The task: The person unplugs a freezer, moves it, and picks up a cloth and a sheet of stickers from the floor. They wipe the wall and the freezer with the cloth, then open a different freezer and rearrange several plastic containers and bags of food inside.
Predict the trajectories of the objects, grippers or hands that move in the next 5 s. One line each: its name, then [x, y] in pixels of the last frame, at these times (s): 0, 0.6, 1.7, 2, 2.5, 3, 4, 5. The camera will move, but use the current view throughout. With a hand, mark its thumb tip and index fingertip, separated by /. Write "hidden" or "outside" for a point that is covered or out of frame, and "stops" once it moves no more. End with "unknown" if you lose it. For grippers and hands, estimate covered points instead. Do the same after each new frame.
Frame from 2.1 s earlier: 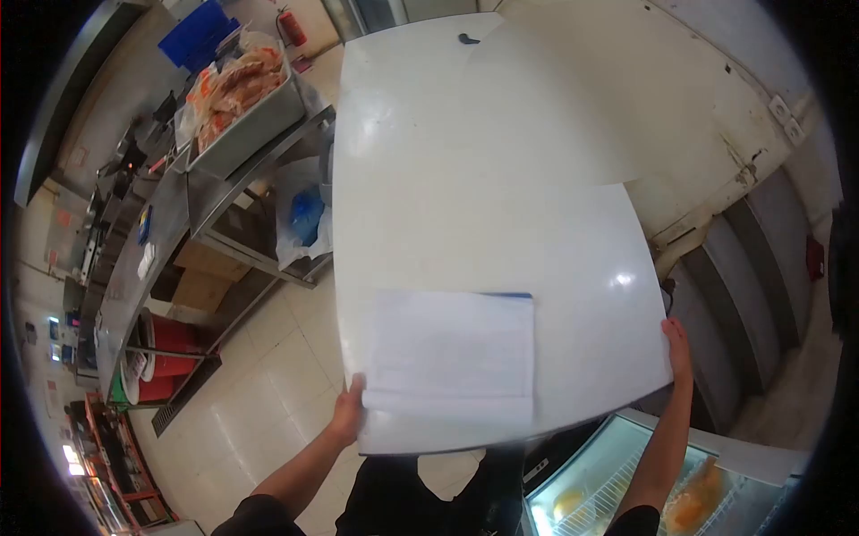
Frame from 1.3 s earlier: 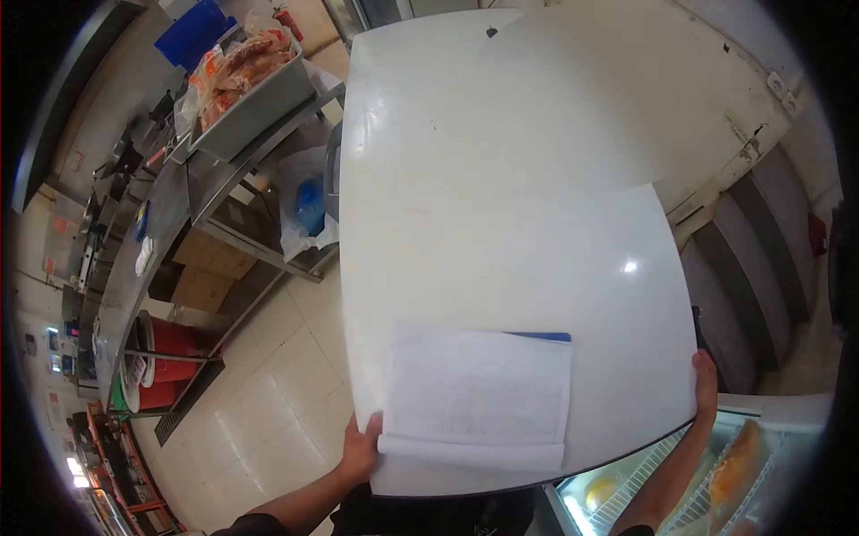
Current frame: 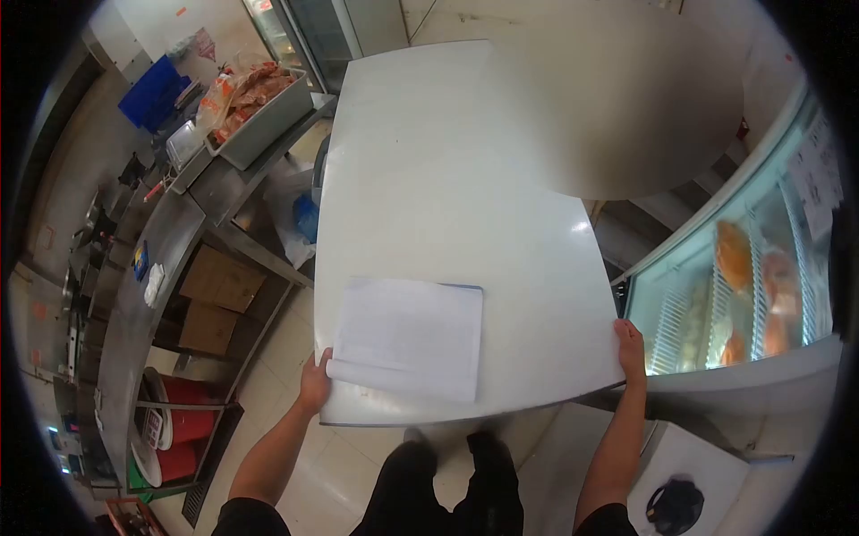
white chest freezer: [450, 214] [402, 279] [331, 358] [266, 394] [343, 306] stops
black power cord with plug: hidden hidden [437, 509] [384, 520] [217, 433] [227, 442] stops
left hand: [329, 346]/[335, 347] [275, 383]/[280, 378] [243, 488]/[230, 490] [225, 474]/[206, 475] [203, 461]/[188, 461] [201, 459]/[183, 459] [342, 440]/[297, 432] [466, 78]/[442, 65]
right hand: [618, 320]/[614, 321] [565, 418]/[563, 415] [432, 525]/[427, 526] [332, 532]/[336, 514] [237, 456]/[231, 445] [256, 489]/[243, 469] [569, 417]/[568, 416] [629, 294]/[629, 298]

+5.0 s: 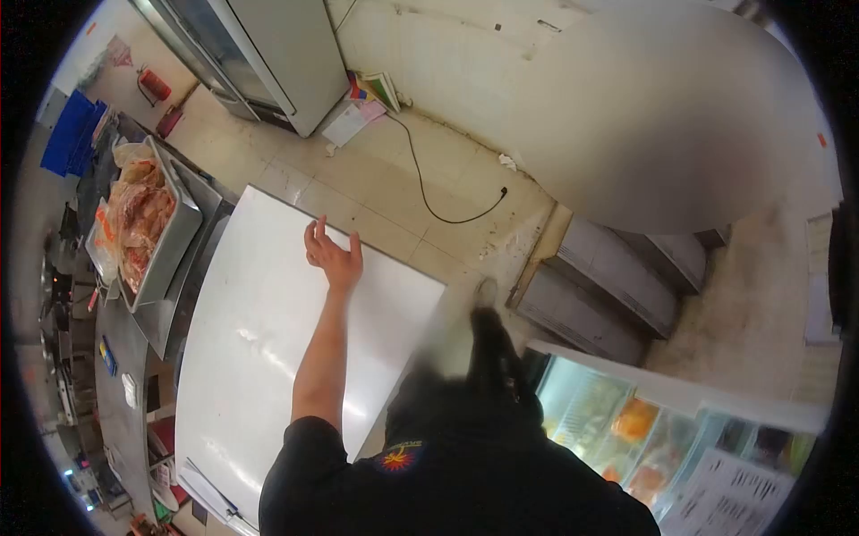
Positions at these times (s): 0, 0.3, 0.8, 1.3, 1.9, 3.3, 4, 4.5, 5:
long black power cord with plug: [436, 212] [436, 212] [436, 212] [448, 210] [420, 48] [288, 126] [300, 157] stops
crumpled white tissue: [330, 149] [330, 149] [330, 149] [330, 149] [330, 149] [330, 149] [330, 149] [330, 149] [347, 152]
left hand: [355, 231]/[321, 214] [367, 210]/[338, 194] [355, 211]/[318, 214] [351, 210]/[317, 214] [342, 206]/[312, 198] [211, 155]/[218, 156] [282, 196]/[279, 194] [340, 141]/[335, 145] [347, 152]/[337, 152]
right hand: [525, 418]/[525, 419] [547, 306]/[545, 316] [494, 218]/[495, 225] [491, 186]/[490, 191] [432, 39]/[433, 40] [381, 112]/[391, 112] [365, 115]/[372, 116] [357, 128]/[361, 127] [370, 112]/[373, 112]

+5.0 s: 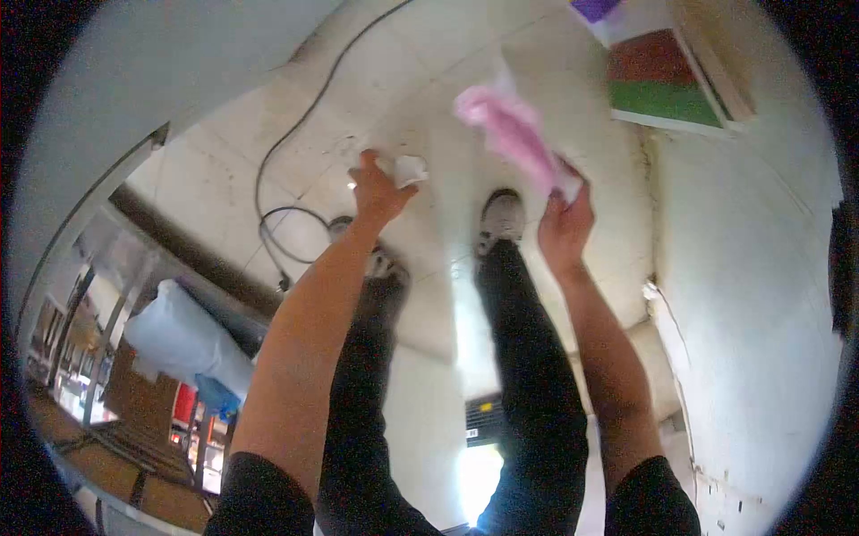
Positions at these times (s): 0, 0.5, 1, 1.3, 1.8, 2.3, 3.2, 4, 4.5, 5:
pink and white paper sheets: [513, 131] [441, 198] [368, 213] [362, 260] [351, 334] [359, 342] [138, 460] [191, 413] [200, 420] [207, 426]
color-striped sticker sheets with white border: [651, 54] [651, 54] [651, 54] outside [653, 269] outside outside [375, 459] [375, 424] [369, 424]
left hand: [409, 185]/[375, 157] [453, 222]/[468, 208] [396, 231]/[385, 211] [382, 281]/[370, 262] [371, 374]/[358, 353] [378, 390]/[371, 368] outside/[219, 508] [259, 490]/[246, 453] [276, 453]/[264, 435] [277, 456]/[256, 429]
right hand: [556, 183]/[561, 161] [486, 252]/[483, 214] [560, 174]/[596, 122] [698, 39]/[699, 17] [660, 405]/[659, 386] outside outside [601, 146]/[595, 120] outside outside

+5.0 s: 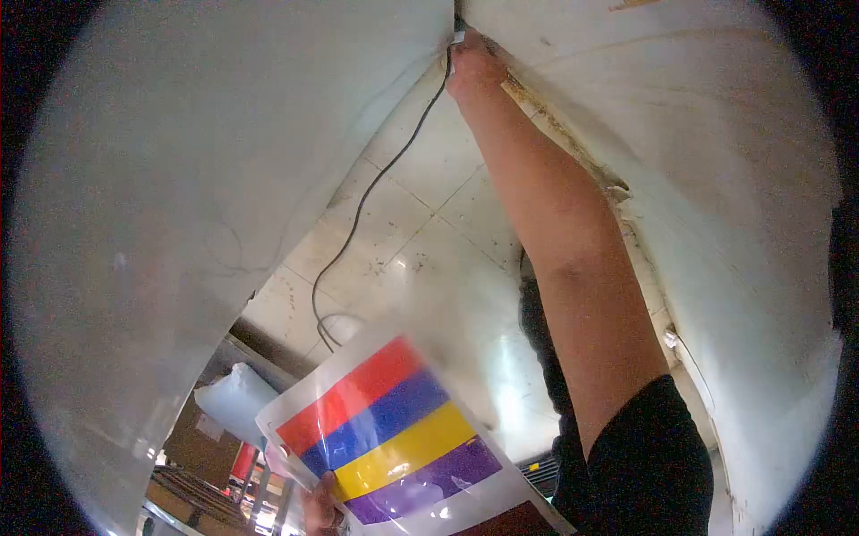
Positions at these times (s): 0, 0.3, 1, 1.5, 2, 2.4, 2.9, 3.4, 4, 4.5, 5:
pink and white paper sheets: [277, 460] [270, 460] [270, 458] [272, 452] [282, 447] [282, 456] [262, 478] outside outside outside outside
color-striped sticker sheets with white border: [396, 462] [390, 450] [390, 430] [391, 439] [407, 458] [394, 467] [336, 484] outside outside outside outside
color-striped sticker sheet with missing dots: [459, 36] [474, 33] [522, 37] [520, 46] [501, 47] [535, 190] [561, 488] outside outside outside outside
left hand: [327, 472]/[315, 458] [316, 467]/[314, 456] [323, 460]/[314, 452] [315, 461]/[306, 448] [325, 461]/[323, 446] [320, 465]/[316, 448] [294, 489]/[273, 479] outside outside outside outside
right hand: [466, 31]/[466, 21] [490, 29]/[485, 20] [587, 56]/[586, 49] [612, 88]/[602, 64] [583, 93]/[583, 85] [600, 325]/[615, 307] outside unknown

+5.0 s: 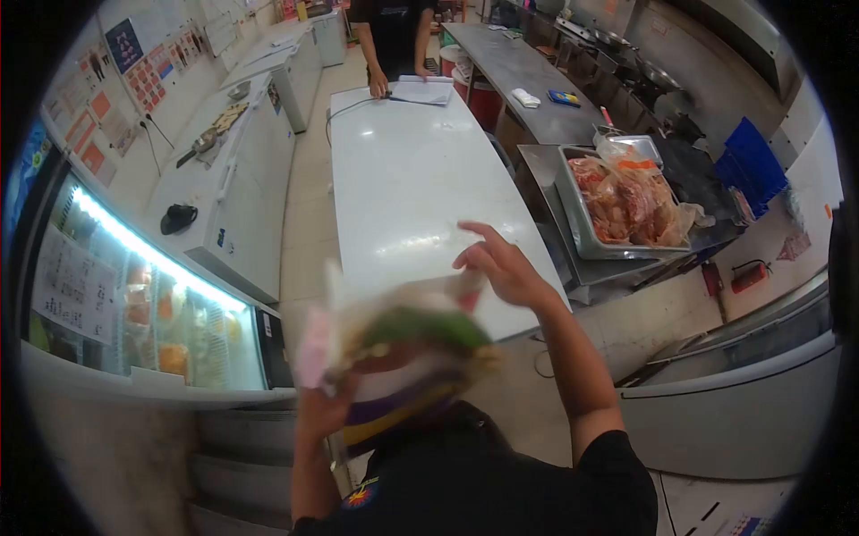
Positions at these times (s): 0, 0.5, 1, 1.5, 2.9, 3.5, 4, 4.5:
pink and white paper sheets: [317, 344] [166, 429] [165, 340] [156, 302] [200, 192] [200, 189] [204, 197] [197, 179]
color-striped sticker sheets with white border: [396, 368] [231, 382] [179, 312] [185, 279] [257, 122] [247, 120] [260, 118] [259, 111]
color-striped sticker sheet with missing dots: [409, 368] [250, 396] [189, 317] [189, 283] [256, 125] [245, 124] [257, 122] [256, 114]
left hand: [351, 376]/[329, 342] [209, 414]/[183, 411] [169, 325]/[162, 319] [162, 291]/[157, 282] [182, 179]/[185, 184] [186, 172]/[172, 183] [190, 184]/[181, 190] [203, 158]/[194, 150]
right hand: [470, 254]/[465, 227] [412, 273]/[431, 251] [383, 281]/[398, 260] [221, 234]/[222, 235] [260, 114]/[269, 110] [253, 107]/[261, 105] [264, 109]/[274, 107] [261, 105]/[269, 104]

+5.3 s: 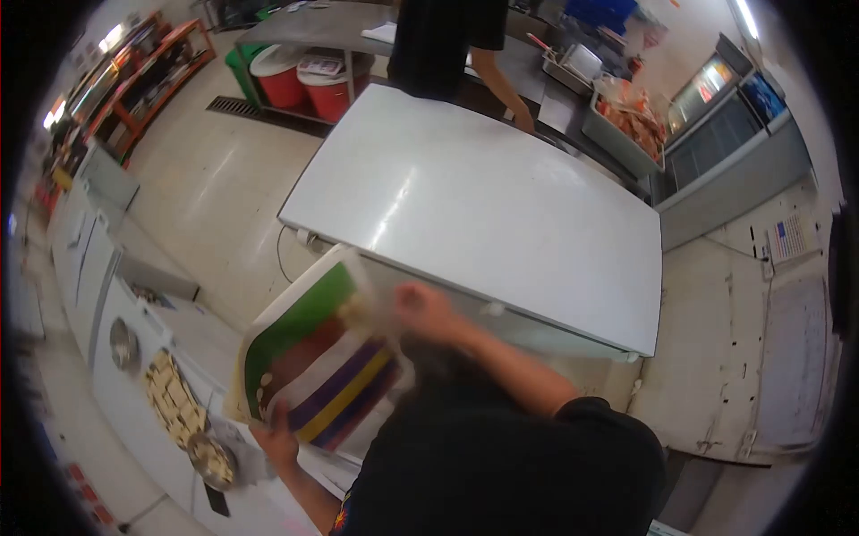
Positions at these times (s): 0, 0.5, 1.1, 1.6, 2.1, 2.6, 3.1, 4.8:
color-striped sticker sheets with white border: [319, 351] [261, 336] [206, 280] [181, 220] [197, 145] [211, 135] [221, 160] hidden
color-striped sticker sheet with missing dots: [325, 362] [265, 338] [208, 278] [184, 222] [200, 147] [210, 139] [223, 158] hidden
clear plastic container of pale food: hidden hidden hidden [345, 168] [345, 168] [345, 168] [345, 168] [437, 210]
left hand: [282, 398]/[265, 385] [240, 353]/[225, 350] [193, 291]/[191, 288] [167, 230]/[168, 230] [177, 151]/[175, 148] [186, 136]/[188, 130] [209, 150]/[214, 146] [277, 150]/[274, 148]
right hand: [397, 308]/[398, 289] [475, 187]/[478, 176] [302, 151]/[297, 147] [217, 203]/[223, 183] [219, 152]/[226, 152] [266, 177]/[277, 174] [346, 219]/[355, 223] [438, 235]/[443, 241]

